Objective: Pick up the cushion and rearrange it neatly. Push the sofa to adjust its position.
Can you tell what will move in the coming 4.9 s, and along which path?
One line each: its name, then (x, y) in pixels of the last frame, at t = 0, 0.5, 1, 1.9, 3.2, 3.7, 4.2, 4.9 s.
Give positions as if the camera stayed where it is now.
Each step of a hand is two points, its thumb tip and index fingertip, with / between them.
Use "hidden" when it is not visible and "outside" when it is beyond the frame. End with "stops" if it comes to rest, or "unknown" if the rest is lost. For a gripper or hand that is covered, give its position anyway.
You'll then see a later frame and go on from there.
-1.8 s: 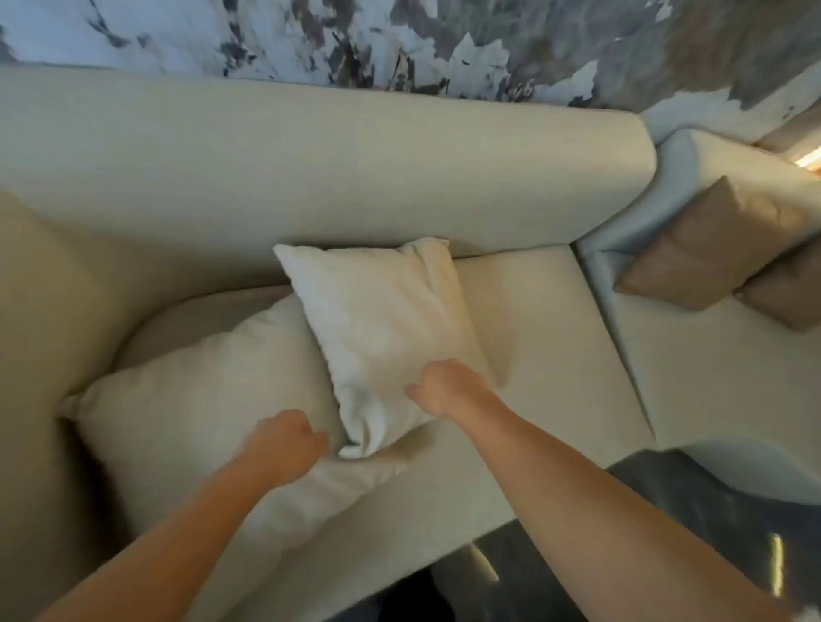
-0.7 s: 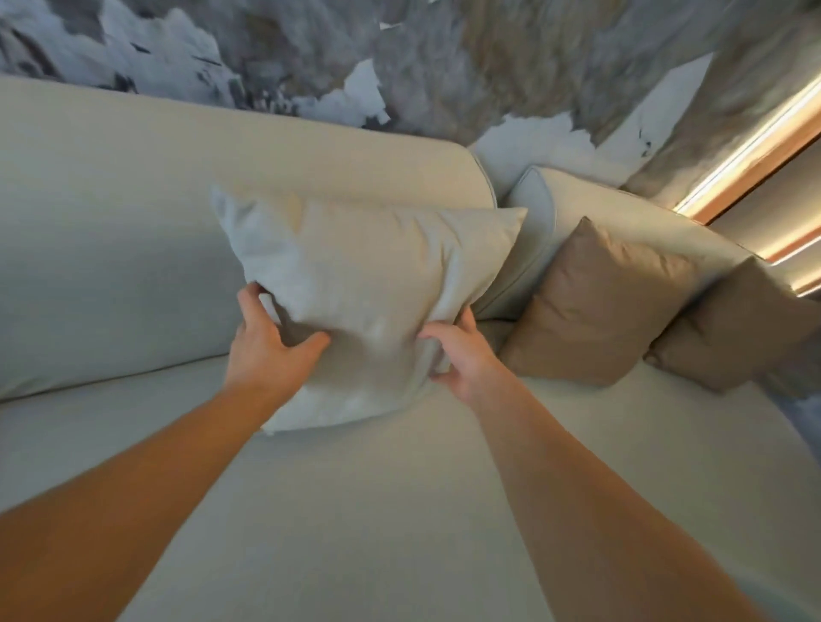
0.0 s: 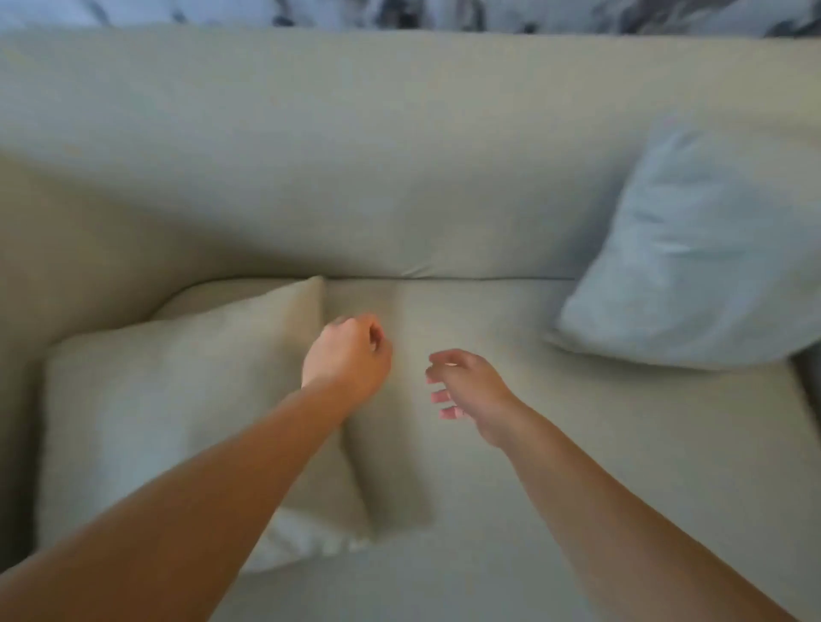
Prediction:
beige cushion: (180, 410) (171, 460) (259, 336) (385, 223) stops
beige curved sofa: (449, 301) (449, 301) (449, 301) (449, 301) (449, 301) hidden hidden (16, 269)
left hand: (377, 336)/(378, 341) (101, 417)/(56, 434) (149, 343)/(108, 305) outside outside unknown
right hand: (430, 376)/(427, 365) (222, 400)/(314, 372) (324, 341)/(363, 330) (69, 598)/outside outside unknown

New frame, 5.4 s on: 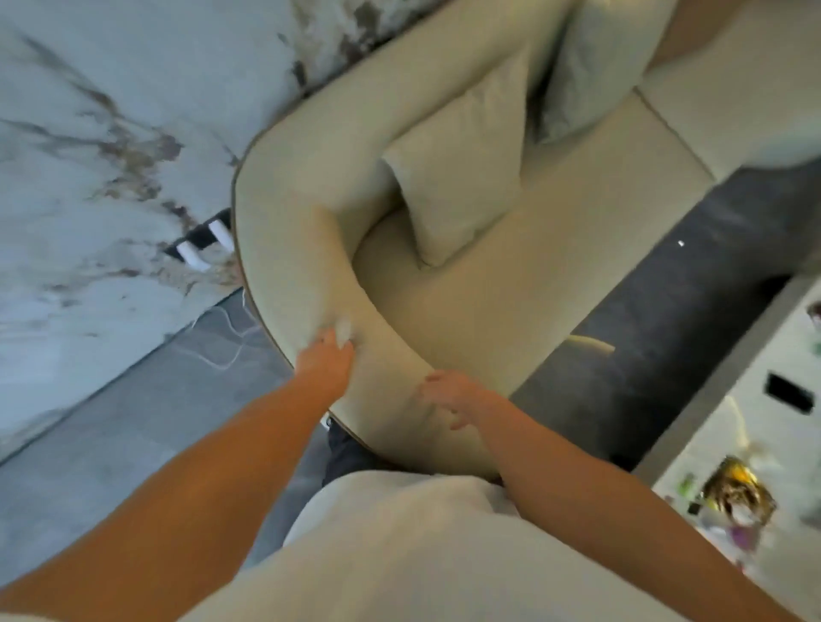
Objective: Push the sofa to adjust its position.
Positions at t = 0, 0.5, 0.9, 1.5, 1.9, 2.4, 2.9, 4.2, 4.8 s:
beige curved sofa: (526, 218) (516, 225) (508, 228) (499, 232) (491, 233) (491, 231) (498, 232) (499, 230) (455, 342)
left hand: (342, 378)/(348, 340) (325, 366)/(330, 333) (300, 342)/(333, 321) (316, 306)/(329, 273) (323, 314)/(333, 287) (327, 283)/(338, 249) (299, 246)/(243, 218) (287, 238)/(297, 220) (367, 342)/(357, 319)
right hand: (421, 390)/(426, 385) (418, 397)/(428, 387) (394, 431)/(417, 426) (347, 385)/(400, 372) (378, 378)/(411, 372) (382, 351)/(417, 337) (476, 408)/(514, 421) (480, 415)/(503, 416) (453, 529)/(447, 521)

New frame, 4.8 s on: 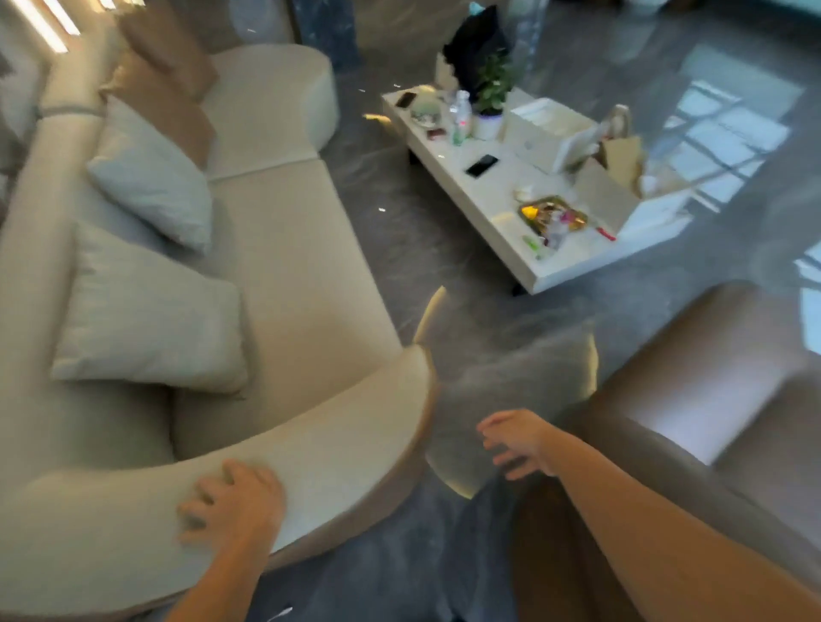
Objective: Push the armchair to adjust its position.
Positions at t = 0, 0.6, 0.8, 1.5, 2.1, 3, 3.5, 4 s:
brown leather armchair: (693, 449) outside outside outside outside outside outside outside
left hand: (258, 470)/(234, 476) (740, 482)/(687, 453) (756, 507)/(697, 478) outside outside outside unknown
right hand: (485, 430)/(478, 435) (725, 534)/(752, 511) (718, 549)/(757, 528) outside unknown

